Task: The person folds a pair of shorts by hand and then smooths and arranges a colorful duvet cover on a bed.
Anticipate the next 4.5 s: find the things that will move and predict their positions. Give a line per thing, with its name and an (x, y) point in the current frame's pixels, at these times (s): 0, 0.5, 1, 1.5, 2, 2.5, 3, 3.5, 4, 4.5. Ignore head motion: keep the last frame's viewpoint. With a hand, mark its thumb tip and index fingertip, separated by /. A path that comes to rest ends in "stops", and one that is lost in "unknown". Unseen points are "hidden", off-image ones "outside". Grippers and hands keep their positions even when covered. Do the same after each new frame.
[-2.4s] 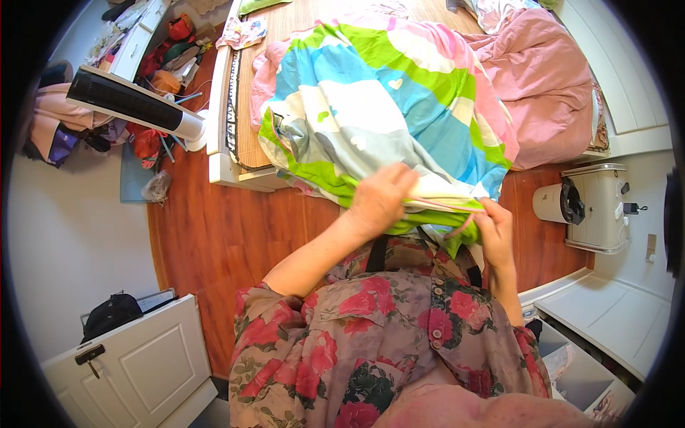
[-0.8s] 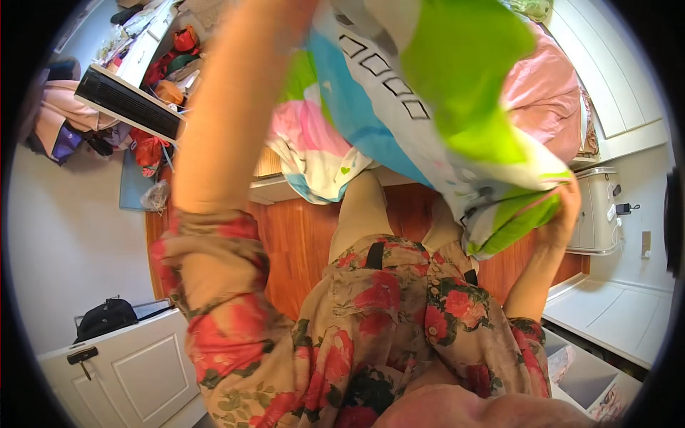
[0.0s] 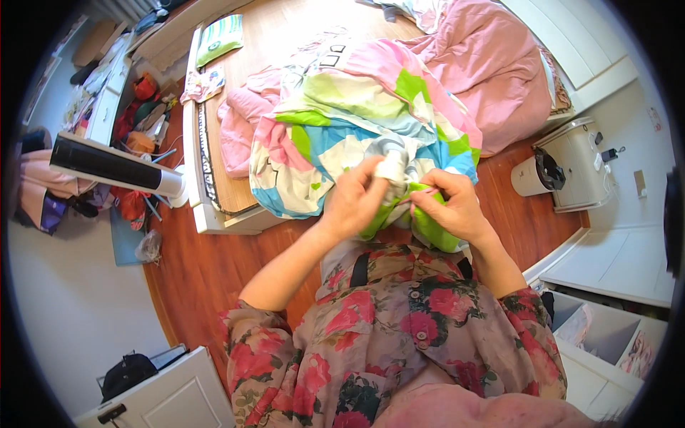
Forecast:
colorful patterned duvet cover: (366, 134) (413, 136) (385, 140) (392, 150) (479, 165) (439, 82) (379, 124) (357, 139) (317, 109) (360, 88)
left hand: (387, 181)/(392, 165) (378, 211)/(374, 191) (353, 207)/(336, 173) (314, 188)/(331, 189) (405, 67)/(433, 78) unknown
right hand: (418, 196)/(423, 194) (380, 233)/(382, 189) (373, 148)/(355, 125) (455, 182)/(451, 172) (549, 213)/(552, 202) (481, 176)/(482, 161) (344, 164)/(345, 147) (367, 184)/(367, 144) (457, 105)/(451, 98) (457, 25)/(461, 32)

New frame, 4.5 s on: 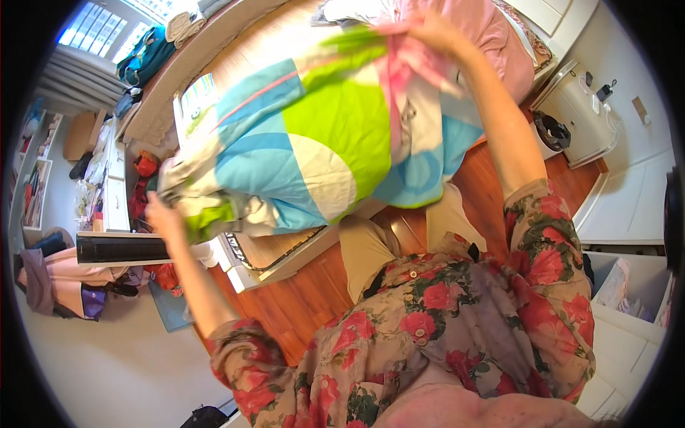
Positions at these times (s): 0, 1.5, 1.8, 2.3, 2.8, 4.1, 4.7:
colorful patterned duvet cover: (326, 139) (304, 179) (306, 187) (308, 191) (316, 186) (328, 178) (325, 178)
left hand: (165, 214)/(146, 202) (187, 224)/(185, 228) (174, 227)/(175, 229) (187, 222)/(187, 224) (204, 218)/(204, 220) (233, 217)/(224, 224) (232, 216)/(225, 223)
right hand: (393, 33)/(401, 37) (394, 175)/(384, 166) (418, 115)/(409, 106) (442, 91)/(435, 83) (452, 114)/(435, 101) (438, 166)/(427, 160) (432, 171)/(429, 167)

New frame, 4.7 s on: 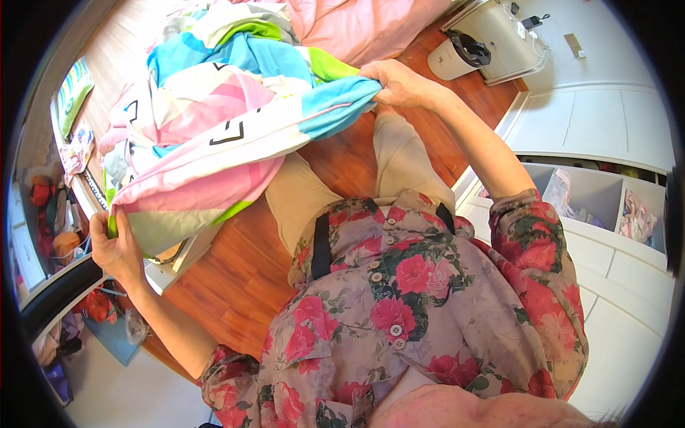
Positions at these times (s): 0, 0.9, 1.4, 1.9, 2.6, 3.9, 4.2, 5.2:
colorful patterned duvet cover: (223, 120) (241, 102) (234, 100) (215, 97) (233, 109) (226, 137) (228, 135) (222, 127)
left hand: (118, 207)/(113, 219) (108, 148)/(101, 157) (95, 154)/(88, 163) (74, 144)/(66, 143) (190, 146)/(174, 109) (214, 123)/(214, 116) (213, 123)/(212, 117) (158, 106)/(161, 99)
right hand: (367, 93)/(362, 89) (377, 84)/(370, 77) (378, 12)/(375, 7) outside (341, 40)/(339, 51) (321, 83)/(323, 83) (326, 82)/(329, 79) (287, 52)/(292, 50)

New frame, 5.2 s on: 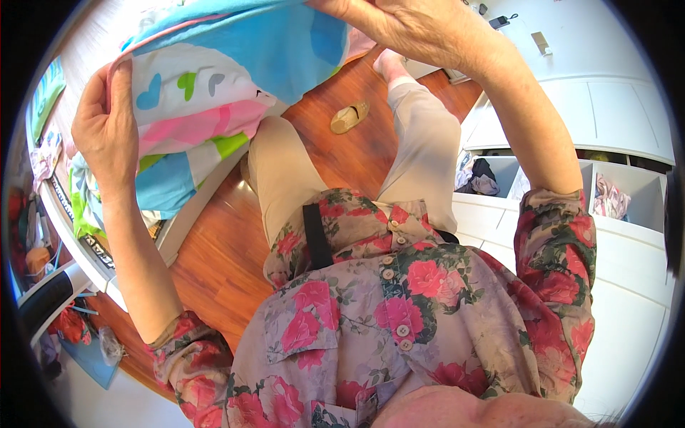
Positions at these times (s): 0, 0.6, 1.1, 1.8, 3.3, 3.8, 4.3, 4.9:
colorful patterned duvet cover: (203, 96) (196, 80) (186, 94) (165, 119) (177, 98) (211, 71) (140, 64) (155, 60)
left hand: (123, 70)/(127, 62) (86, 84)/(90, 68) (74, 88)/(71, 69) (76, 111)/(72, 90) unknown

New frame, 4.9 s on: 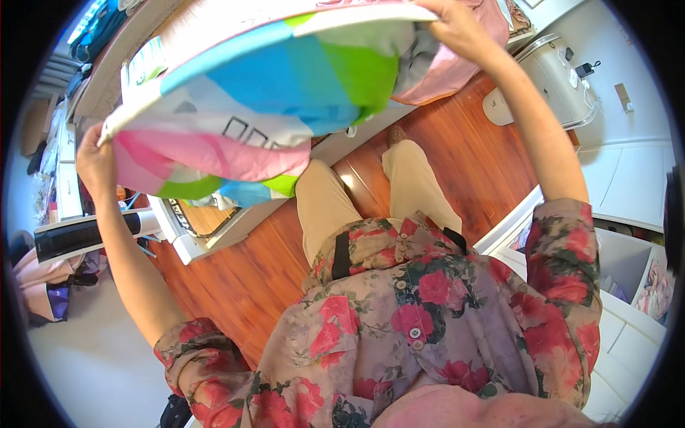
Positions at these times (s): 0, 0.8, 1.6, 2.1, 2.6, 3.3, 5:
colorful patterned duvet cover: (268, 107) (293, 105) (194, 35) hidden hidden (289, 93) (256, 34)
left hand: (108, 128)/(105, 122) (170, 160)/(167, 156) unknown
right hand: (422, 13)/(410, 8) (369, 91)/(367, 93) (411, 107)/(409, 119) (378, 88)/(383, 85) unknown

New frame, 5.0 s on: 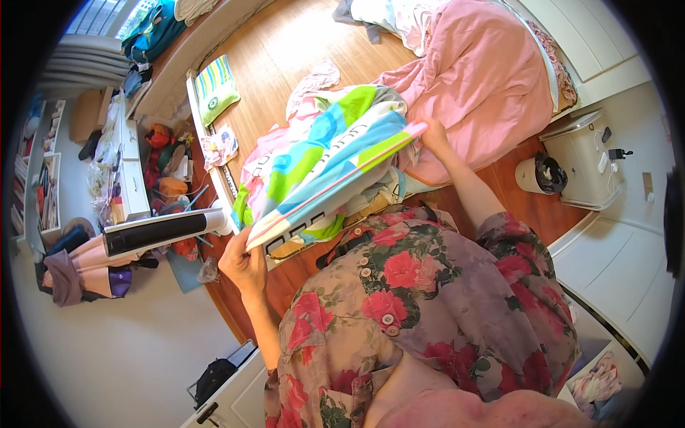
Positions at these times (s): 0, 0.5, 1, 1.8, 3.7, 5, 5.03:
colorful patterned duvet cover: (321, 166) (402, 116) (380, 111) (359, 169) (278, 156) (256, 121) (259, 119)
left hand: (252, 234)/(251, 226) (341, 175)/(340, 169) (164, 105)/(172, 92) (349, 171)/(352, 162) (86, 218)/(84, 228) (91, 122)/(90, 120) (115, 117)/(113, 115)

